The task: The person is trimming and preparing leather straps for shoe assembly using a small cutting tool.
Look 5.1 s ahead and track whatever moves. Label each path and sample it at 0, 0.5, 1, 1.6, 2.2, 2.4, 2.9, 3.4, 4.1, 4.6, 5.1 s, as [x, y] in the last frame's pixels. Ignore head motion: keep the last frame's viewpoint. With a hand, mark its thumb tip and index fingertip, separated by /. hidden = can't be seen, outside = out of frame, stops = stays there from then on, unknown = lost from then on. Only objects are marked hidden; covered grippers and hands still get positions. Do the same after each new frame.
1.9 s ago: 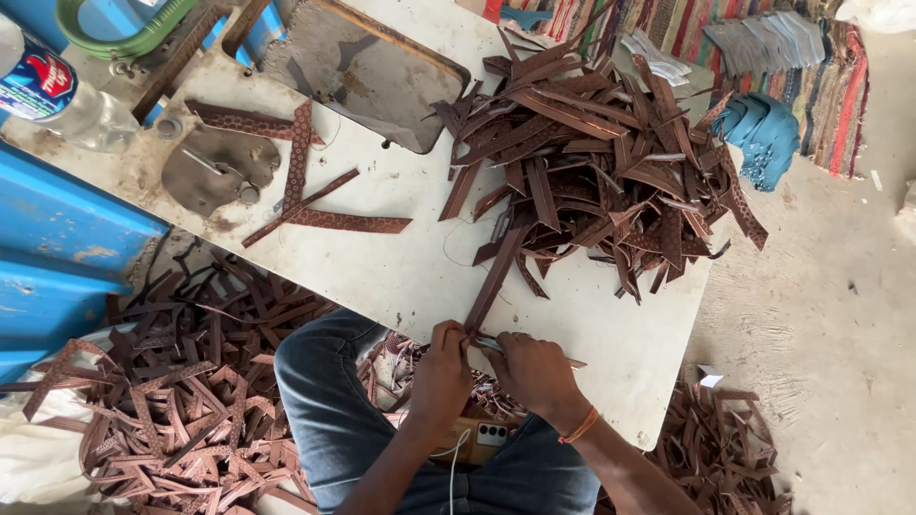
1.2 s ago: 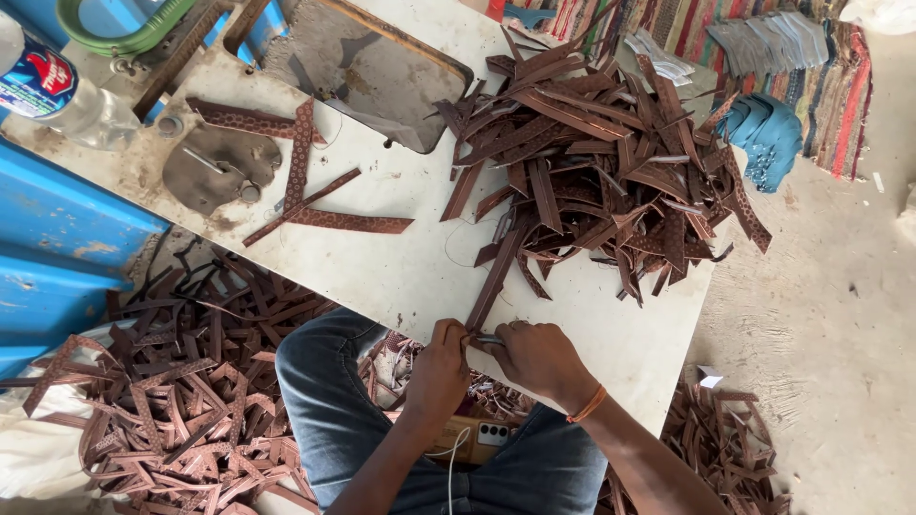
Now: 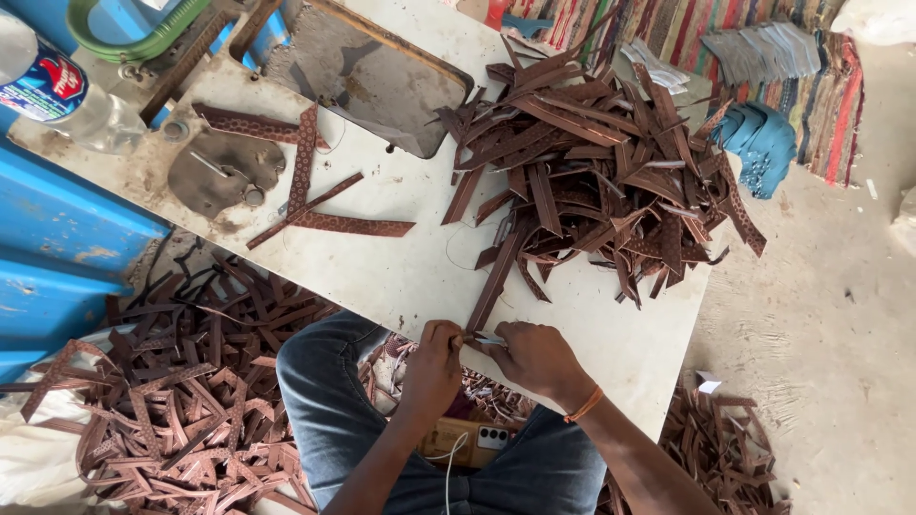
left hand: [456, 341]/[455, 337] [450, 335]/[449, 335] [457, 342]/[455, 339] [486, 342]/[472, 331] [461, 335]/[456, 332] [461, 335]/[455, 333] [463, 343]/[456, 339] [456, 336]/[452, 336] [456, 338]/[451, 337] [447, 332]/[446, 334] [444, 334]/[447, 332]

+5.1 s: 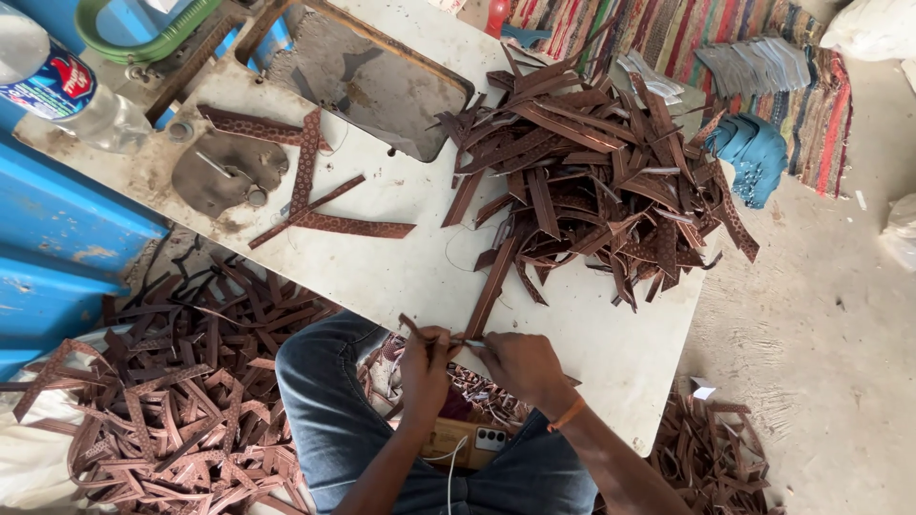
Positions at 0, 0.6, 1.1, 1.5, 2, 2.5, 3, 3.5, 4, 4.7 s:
small metal thread snips: [477, 343] [505, 352] [527, 359] [522, 369] [532, 365] [538, 355] [544, 358] [544, 358] [517, 349] [499, 335]
brown V-shaped leather strap: [485, 305] [442, 315] hidden hidden hidden hidden hidden hidden hidden hidden
brown V-shaped leather strap: hidden hidden hidden [454, 136] [415, 244] [459, 315] [459, 315] [478, 317] [447, 322] [457, 309]
brown V-shaped leather strap: hidden hidden hidden hidden hidden [472, 202] [420, 135] [553, 179] stops
left hand: [445, 335]/[448, 334] [372, 396]/[381, 394] [439, 283]/[437, 289] [460, 158]/[460, 150] [417, 281]/[415, 284] [467, 212]/[453, 204] [429, 152]/[433, 145] [480, 273]/[468, 249] [440, 336]/[435, 316] [444, 358]/[456, 333]
right hand: [478, 352]/[492, 351] [451, 373]/[456, 348] [515, 361]/[522, 353] [508, 364]/[513, 362] [515, 355]/[520, 364] [529, 347]/[522, 348] [526, 348]/[522, 352] [526, 350]/[521, 352] [517, 350]/[515, 320] [503, 344]/[487, 313]

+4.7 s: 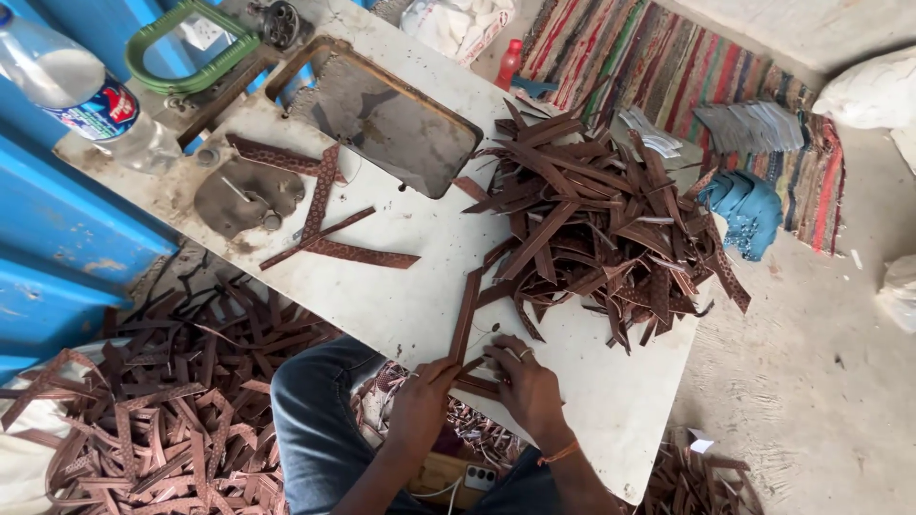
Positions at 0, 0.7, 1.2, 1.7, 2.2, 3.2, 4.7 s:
small metal thread snips: [499, 372] [501, 379] [501, 384] [490, 386] [482, 381] stops
brown V-shaped leather strap: [459, 343] [466, 341] [466, 340] [481, 340] stops
left hand: [444, 392]/[457, 368] [461, 401]/[455, 372] [457, 374]/[453, 372] [462, 379]/[461, 377] stops
right hand: [502, 380]/[488, 350] [473, 399]/[461, 382] [475, 389]/[497, 365] [482, 389]/[497, 391] [484, 387]/[497, 389] [482, 384]/[495, 381] [478, 388]/[490, 385]

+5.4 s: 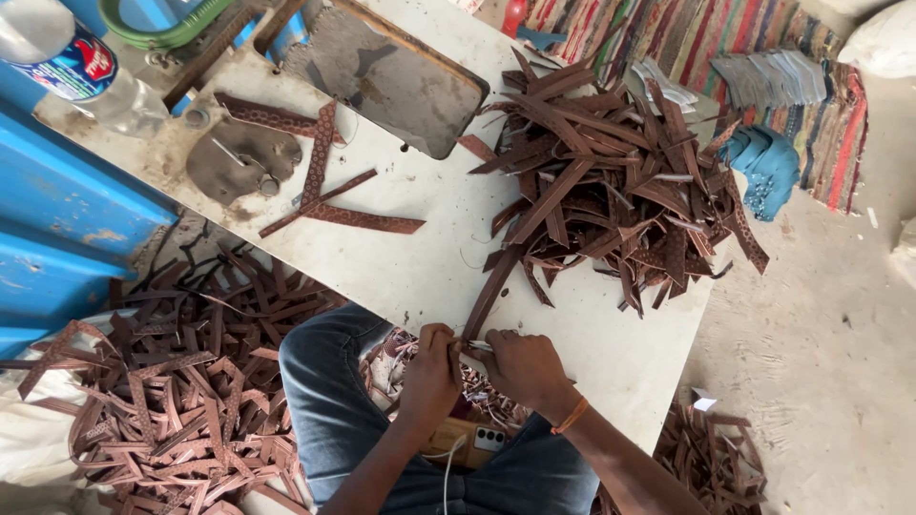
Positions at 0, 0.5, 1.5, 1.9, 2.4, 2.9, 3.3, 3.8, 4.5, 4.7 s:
small metal thread snips: [479, 345] [478, 346] [476, 347] [475, 343] [523, 356] [567, 369] [563, 364] [567, 370] [532, 401] [514, 344]
brown V-shaped leather strap: [481, 309] [481, 310] [483, 310] [483, 310] [422, 316] hidden hidden hidden hidden hidden
brown V-shaped leather strap: [564, 182] [564, 182] [564, 182] [564, 182] [564, 182] [564, 182] [556, 205] [526, 366] [470, 312] [471, 296]
left hand: [458, 347]/[451, 344] [451, 343]/[446, 343] [445, 339]/[445, 341] [386, 334]/[400, 330] [417, 384]/[425, 384] [516, 291]/[506, 294] [540, 260]/[531, 249] [435, 370]/[459, 357] [467, 332]/[462, 316] [469, 331]/[463, 309]
right hand: [483, 352]/[496, 350] [480, 352]/[488, 346] [476, 355]/[490, 350] [469, 347]/[484, 347] [420, 398]/[414, 367] [545, 362]/[547, 354] [544, 356]/[541, 355] [539, 369]/[525, 365] [515, 407]/[511, 405] [505, 343]/[512, 328]

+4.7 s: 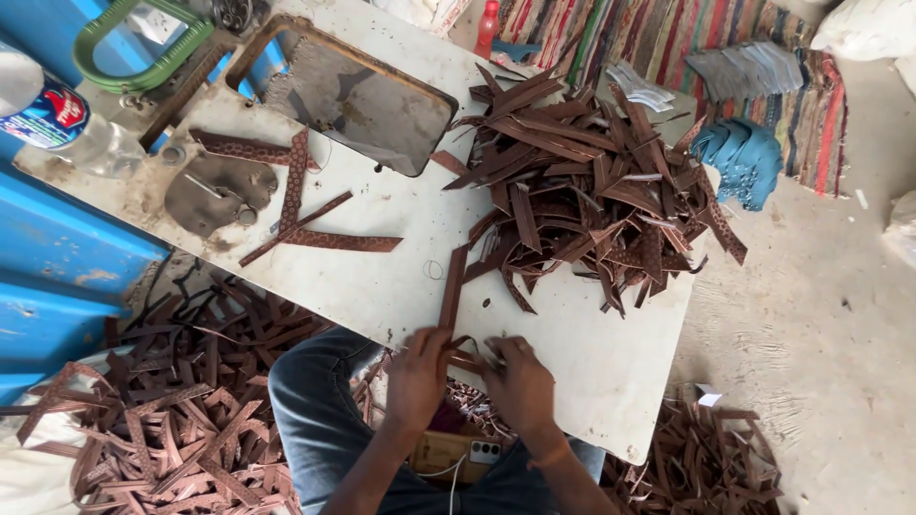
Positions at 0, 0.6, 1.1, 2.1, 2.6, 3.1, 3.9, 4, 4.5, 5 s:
small metal thread snips: [494, 360] [471, 355] [487, 357] [480, 360] [477, 358] [474, 361] stops
brown V-shaped leather strap: [449, 315] [451, 313] [453, 320] [461, 326] stops
left hand: [448, 349]/[441, 328] [445, 360]/[445, 343] [453, 355]/[451, 350] [457, 360]/[455, 357] [458, 370]/[454, 362] [457, 366]/[454, 363] [455, 364]/[453, 363] [455, 367]/[454, 363] [450, 369]/[453, 358] [448, 367]/[451, 358]
right hand: [484, 360]/[491, 344] [456, 369]/[450, 343] [474, 355]/[485, 349] [480, 368]/[501, 364] [476, 366]/[500, 364] [484, 367]/[498, 366] [481, 367]/[498, 365] [474, 369]/[498, 369] [474, 368]/[494, 367] [476, 367]/[490, 363]

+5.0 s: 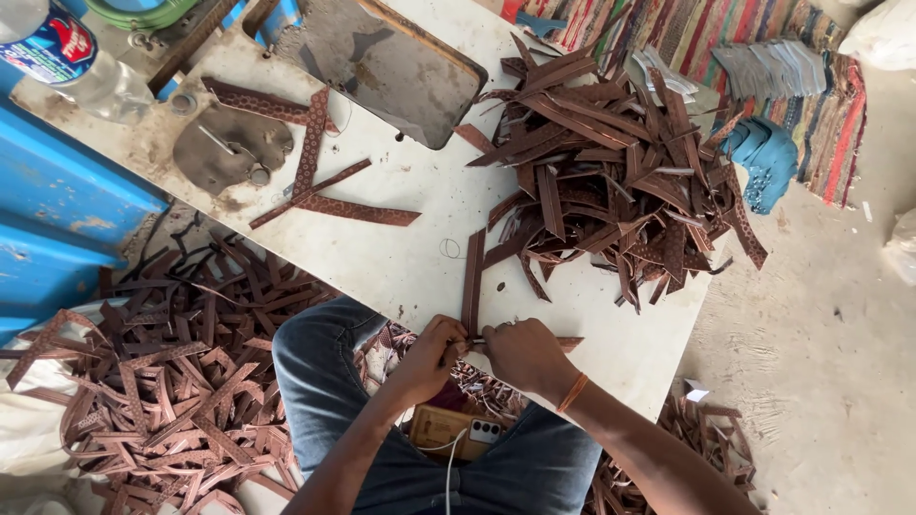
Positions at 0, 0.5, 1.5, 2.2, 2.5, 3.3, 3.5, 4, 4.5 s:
small metal thread snips: [478, 340] [477, 339] [475, 343] [471, 342] [472, 344] [511, 357] [501, 364] [529, 366] [552, 368]
brown V-shaped leather strap: [471, 303] [470, 303] [472, 304] [470, 305] [473, 305] [493, 316] [488, 318] hidden hidden
left hand: [455, 346]/[459, 337] [454, 375]/[456, 345] [446, 349]/[446, 344] [443, 345]/[441, 341] [444, 346]/[443, 344] [390, 353]/[396, 351] [347, 377]/[357, 371] [449, 390]/[455, 382] [518, 126]/[525, 114]
right hand: [484, 348]/[498, 344] [474, 350]/[497, 343] [476, 352]/[493, 342] [468, 350]/[488, 344] [476, 352]/[493, 345] [496, 360]/[501, 358] [495, 362]/[490, 365] [500, 354]/[494, 336] [535, 356]/[528, 356]

